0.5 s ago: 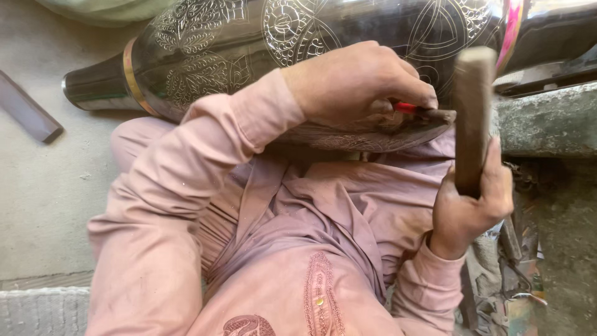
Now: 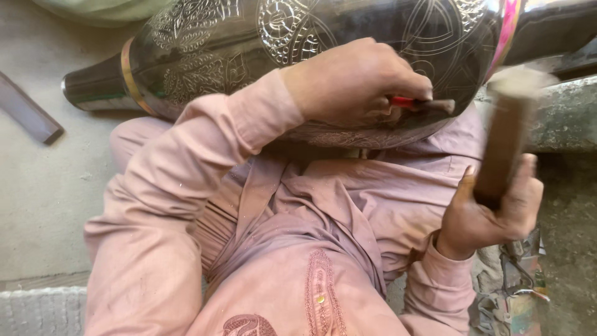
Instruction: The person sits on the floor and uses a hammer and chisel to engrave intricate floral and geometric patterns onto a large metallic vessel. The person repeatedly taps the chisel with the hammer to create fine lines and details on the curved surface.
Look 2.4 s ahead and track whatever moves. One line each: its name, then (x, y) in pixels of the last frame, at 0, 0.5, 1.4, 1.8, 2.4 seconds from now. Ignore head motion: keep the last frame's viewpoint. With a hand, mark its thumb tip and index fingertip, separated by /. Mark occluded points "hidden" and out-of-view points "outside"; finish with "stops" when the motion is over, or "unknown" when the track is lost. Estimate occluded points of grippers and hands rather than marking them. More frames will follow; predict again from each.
wooden mallet stick: (505, 138) (473, 72) (519, 109) (502, 193) (476, 206)
small metal chisel with red grip: (417, 104) (349, 75) (393, 81) (415, 128) (417, 133)
left hand: (397, 111)/(422, 101) (368, 83)/(360, 61) (393, 97)/(405, 73) (389, 121)/(408, 123) (398, 125)/(422, 134)
right hand: (492, 174)/(517, 153) (539, 137)/(536, 89) (542, 175)/(569, 143) (448, 184)/(484, 176) (410, 173)/(440, 175)

